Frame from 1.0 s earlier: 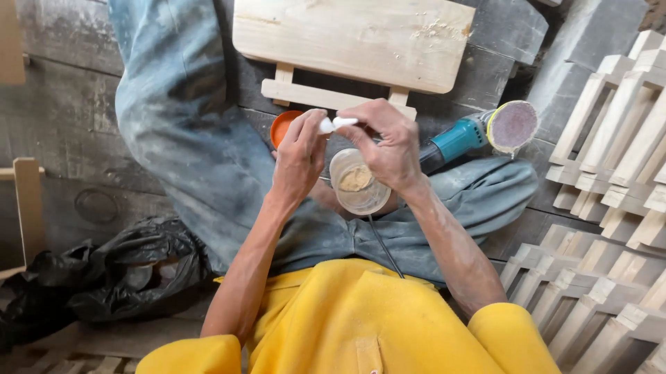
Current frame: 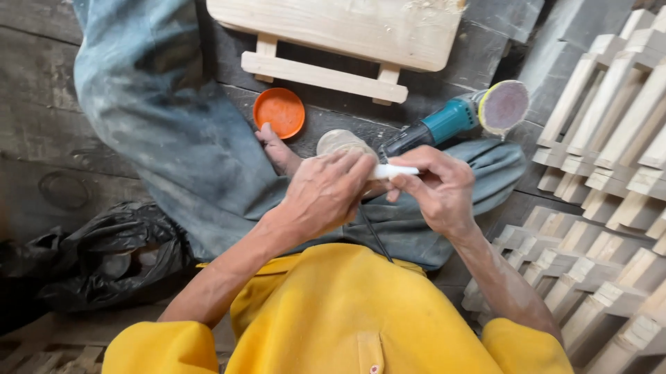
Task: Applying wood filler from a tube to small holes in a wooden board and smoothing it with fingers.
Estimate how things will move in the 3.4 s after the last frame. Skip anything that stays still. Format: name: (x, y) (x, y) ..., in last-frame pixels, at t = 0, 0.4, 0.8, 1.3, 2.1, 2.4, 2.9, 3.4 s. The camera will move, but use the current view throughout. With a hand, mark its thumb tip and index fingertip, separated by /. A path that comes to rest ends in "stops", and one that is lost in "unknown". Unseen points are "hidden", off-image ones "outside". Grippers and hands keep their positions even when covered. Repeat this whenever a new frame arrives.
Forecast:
small white tube: (393, 171) (394, 184) (342, 166) (342, 166) hidden hidden hidden hidden
round orange lid: (279, 112) (279, 112) (279, 112) (265, 112) (358, 167) (353, 174) (347, 168) (346, 168)
left hand: (372, 181)/(364, 177) (362, 182)/(354, 135) (304, 125)/(269, 97) (300, 133)/(266, 95) (366, 200)/(346, 167) (357, 203)/(355, 166) (357, 191)/(357, 143) (353, 192)/(361, 139)
right hand: (389, 177)/(391, 166) (398, 187)/(397, 180) (355, 188)/(360, 172) (374, 163)/(379, 150) (383, 153)/(370, 145) (396, 153)/(371, 144) (375, 156)/(362, 142) (362, 154)/(355, 139)

